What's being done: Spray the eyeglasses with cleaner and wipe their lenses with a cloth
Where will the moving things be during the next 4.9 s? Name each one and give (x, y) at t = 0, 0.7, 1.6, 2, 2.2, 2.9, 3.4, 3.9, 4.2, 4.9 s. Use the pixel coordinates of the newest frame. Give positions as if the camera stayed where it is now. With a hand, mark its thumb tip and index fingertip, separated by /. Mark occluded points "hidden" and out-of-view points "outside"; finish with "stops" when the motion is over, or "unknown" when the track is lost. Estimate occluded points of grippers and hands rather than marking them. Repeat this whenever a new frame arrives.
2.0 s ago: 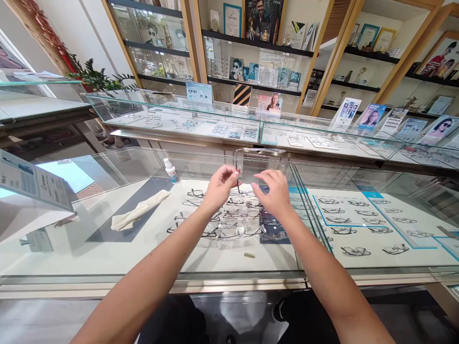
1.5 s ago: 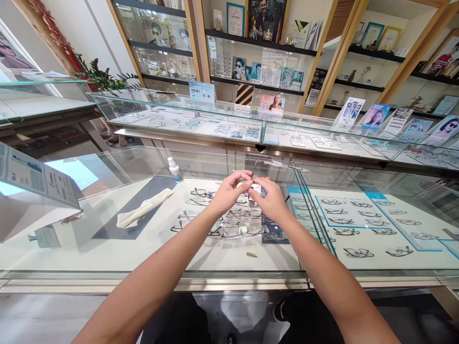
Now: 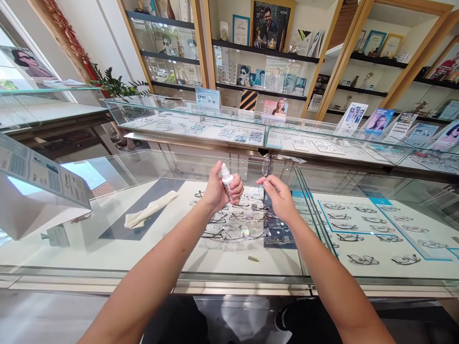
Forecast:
black half-rim eyeglasses: (267, 180) (256, 182) (268, 176) (273, 175) (272, 175) (272, 177) (273, 176) (272, 177) (273, 177) (277, 173)
small white spray bottle: (227, 181) (238, 185) (237, 179) (202, 173) (184, 170) stops
cream cleaning cloth: (148, 210) (148, 210) (148, 210) (148, 210) (148, 210) (148, 210) (165, 194) (140, 201) (196, 182) (259, 195)
left hand: (215, 155)/(229, 188) (240, 171)/(242, 190) (240, 173)/(239, 187) unknown
right hand: (264, 182)/(258, 186) (255, 187)/(246, 197) (270, 177)/(261, 183) (274, 175)/(266, 180) (274, 176)/(266, 180) (274, 176)/(266, 181) (275, 176)/(268, 181) (274, 177)/(266, 182) (275, 177)/(267, 182) (279, 173)/(273, 179)

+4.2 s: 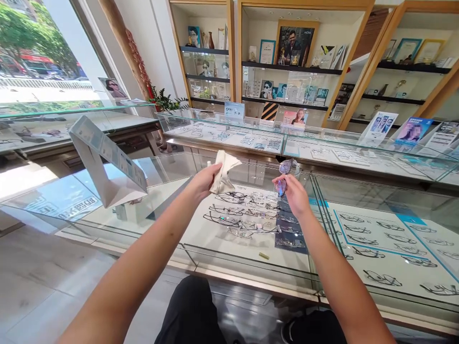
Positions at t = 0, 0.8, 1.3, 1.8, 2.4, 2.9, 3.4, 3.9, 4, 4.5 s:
black half-rim eyeglasses: (284, 177) (288, 173) (282, 173) (281, 173) (280, 173) (275, 173) (278, 173) stops
cream cleaning cloth: (224, 172) (270, 184) (271, 190) (272, 189) (272, 190) (270, 186) (270, 186) (269, 183) (269, 184) (271, 189)
left hand: (223, 164)/(227, 168) (269, 176)/(272, 181) (276, 180)/(283, 186) (278, 186)/(283, 189) (281, 189)/(281, 187) (280, 185)/(278, 183) (276, 182)/(279, 186) (279, 185)/(278, 185) (278, 182)/(278, 184) (280, 188)/(281, 186)
right hand: (286, 177)/(279, 181) (290, 173)/(284, 178) (284, 176)/(278, 181) (282, 176)/(275, 179) (281, 176)/(274, 178) (275, 180)/(267, 182) (278, 180)/(271, 182) (276, 180)/(277, 184) (275, 181)/(276, 185) (280, 177)/(281, 181)

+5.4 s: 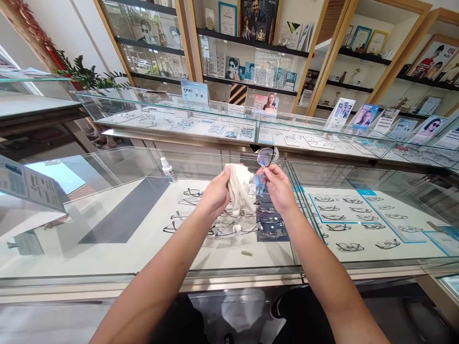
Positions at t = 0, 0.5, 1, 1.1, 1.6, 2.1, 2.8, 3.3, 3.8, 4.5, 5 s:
black half-rim eyeglasses: (263, 167) (246, 180) (249, 177) (249, 177) (251, 182) (251, 185) (246, 184) (246, 181) (248, 184) (247, 191) (243, 186)
cream cleaning cloth: (240, 188) (236, 179) (232, 175) (228, 169) (248, 169) (250, 169) (241, 175) (239, 177) (243, 170) (245, 169) (245, 174)
left hand: (232, 164)/(242, 166) (225, 159)/(238, 159) (221, 159)/(224, 160) (219, 160)/(220, 161) (248, 179)/(254, 176) (249, 182)/(259, 170) (245, 175)/(234, 173) (245, 176)/(238, 169) (239, 171)/(237, 171) (246, 177)/(247, 173) (241, 169)/(242, 174)
right hand: (265, 171)/(265, 174) (248, 183)/(249, 188) (252, 179)/(253, 184) (251, 179)/(253, 184) (251, 181)/(251, 184) (253, 180)/(254, 185) (242, 187)/(245, 193) (243, 186)/(247, 193) (244, 185)/(246, 191) (243, 186)/(244, 192) (240, 189)/(239, 191)

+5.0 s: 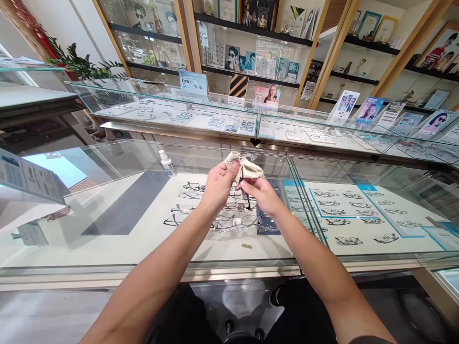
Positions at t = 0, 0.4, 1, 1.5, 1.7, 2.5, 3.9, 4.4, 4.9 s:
black half-rim eyeglasses: (243, 180) (250, 178) (249, 176) (247, 177) (248, 178) (252, 174) (257, 163) (274, 158) (268, 163)
cream cleaning cloth: (245, 167) (242, 163) (238, 162) (238, 166) (241, 167) (233, 165) (250, 181) (224, 168) (117, 180)
left hand: (241, 162)/(242, 168) (248, 172)/(246, 159) (236, 160)/(233, 162) (243, 166)/(236, 164) (248, 170)/(245, 167) (228, 155)/(236, 165) (255, 175)/(255, 177) (218, 153)/(227, 161) (103, 157)/(102, 188)
right hand: (240, 182)/(239, 185) (251, 174)/(252, 180) (250, 174)/(251, 182) (247, 179)/(249, 186) (245, 181)/(247, 186) (255, 172)/(254, 178) (256, 169)/(254, 172) (278, 157)/(276, 161) (272, 161)/(271, 165)

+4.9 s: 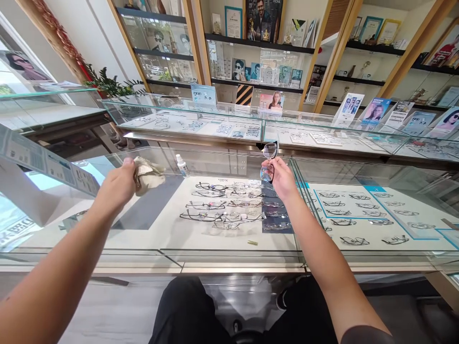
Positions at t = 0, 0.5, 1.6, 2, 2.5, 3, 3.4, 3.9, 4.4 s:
black half-rim eyeglasses: (268, 161) (267, 163) (252, 160) (251, 165) (247, 157) (249, 158) stops
cream cleaning cloth: (146, 176) (151, 196) (147, 195) stops
left hand: (135, 159)/(134, 183) (161, 191)/(139, 202) (253, 172)/(247, 151) (258, 176)/(248, 156) (246, 164)/(224, 148) (247, 164)/(228, 150) stops
right hand: (272, 160)/(272, 164) (272, 163)/(272, 167) (262, 170)/(261, 177) (264, 171)/(263, 178) (258, 172)/(272, 154) (261, 168)/(273, 153) stops

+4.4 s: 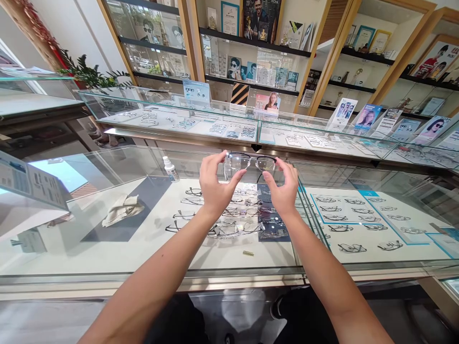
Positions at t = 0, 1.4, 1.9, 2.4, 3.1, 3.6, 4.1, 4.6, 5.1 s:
left hand: (246, 171)/(229, 153) (245, 171)/(229, 154) (245, 171)/(228, 154) (244, 170)/(230, 153) (244, 170)/(227, 153) (244, 169)/(227, 153) (245, 170)/(229, 155) (245, 172)/(231, 156) (252, 181)/(245, 164)
right hand: (264, 173)/(274, 160) (265, 172)/(274, 157) (265, 172)/(271, 159) (267, 172)/(275, 157) (265, 173)/(273, 157) (276, 169)/(274, 160) (276, 166)/(272, 163) (278, 167)/(272, 163) (263, 176)/(259, 177)

